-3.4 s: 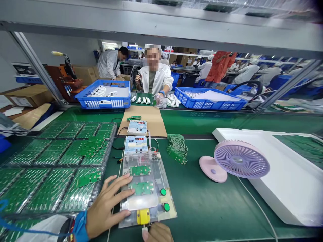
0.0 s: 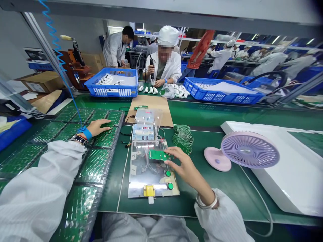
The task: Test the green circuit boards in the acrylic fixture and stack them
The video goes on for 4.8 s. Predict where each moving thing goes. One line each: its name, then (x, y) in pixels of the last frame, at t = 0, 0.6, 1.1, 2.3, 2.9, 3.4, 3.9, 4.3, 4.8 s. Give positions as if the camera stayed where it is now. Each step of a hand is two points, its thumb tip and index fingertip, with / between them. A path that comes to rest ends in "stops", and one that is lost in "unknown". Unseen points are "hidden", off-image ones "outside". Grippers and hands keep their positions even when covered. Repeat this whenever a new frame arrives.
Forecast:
clear acrylic fixture lid: (148, 123) (148, 123) (148, 123) (148, 123) (148, 123) (148, 123) (148, 122) (147, 158) (148, 163)
green circuit board: (159, 155) (148, 154) stops
green circuit board: hidden (105, 125) (105, 118) (143, 180) (148, 170) stops
left hand: (112, 128)/(112, 122) (110, 126)/(110, 122) (108, 120)/(110, 118) (144, 177)/(145, 176) (138, 175)/(139, 165) (137, 174)/(138, 166) (126, 156)/(129, 154) (126, 156)/(129, 152) (131, 164)/(136, 156)
right hand: (165, 161)/(162, 152) (154, 158)/(150, 149) (153, 159)/(149, 150) (152, 189)/(149, 173) (158, 174)/(154, 163) (158, 176)/(155, 162) (160, 117)/(159, 109) (167, 176)/(159, 170) (160, 184)/(157, 178)

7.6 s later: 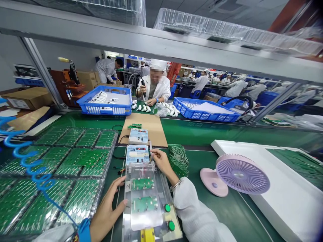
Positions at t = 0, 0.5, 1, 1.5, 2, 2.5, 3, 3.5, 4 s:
left hand: (125, 194)/(125, 176) (124, 196)/(125, 178) (123, 196)/(126, 178) (123, 197)/(126, 178) (124, 197)/(125, 177) (126, 198)/(129, 182) (126, 199)/(130, 182) stops
right hand: (152, 153)/(149, 152) (140, 160)/(142, 137) (139, 165)/(138, 137) (136, 156)/(139, 135) (161, 159)/(158, 160) (160, 164)/(159, 164) stops

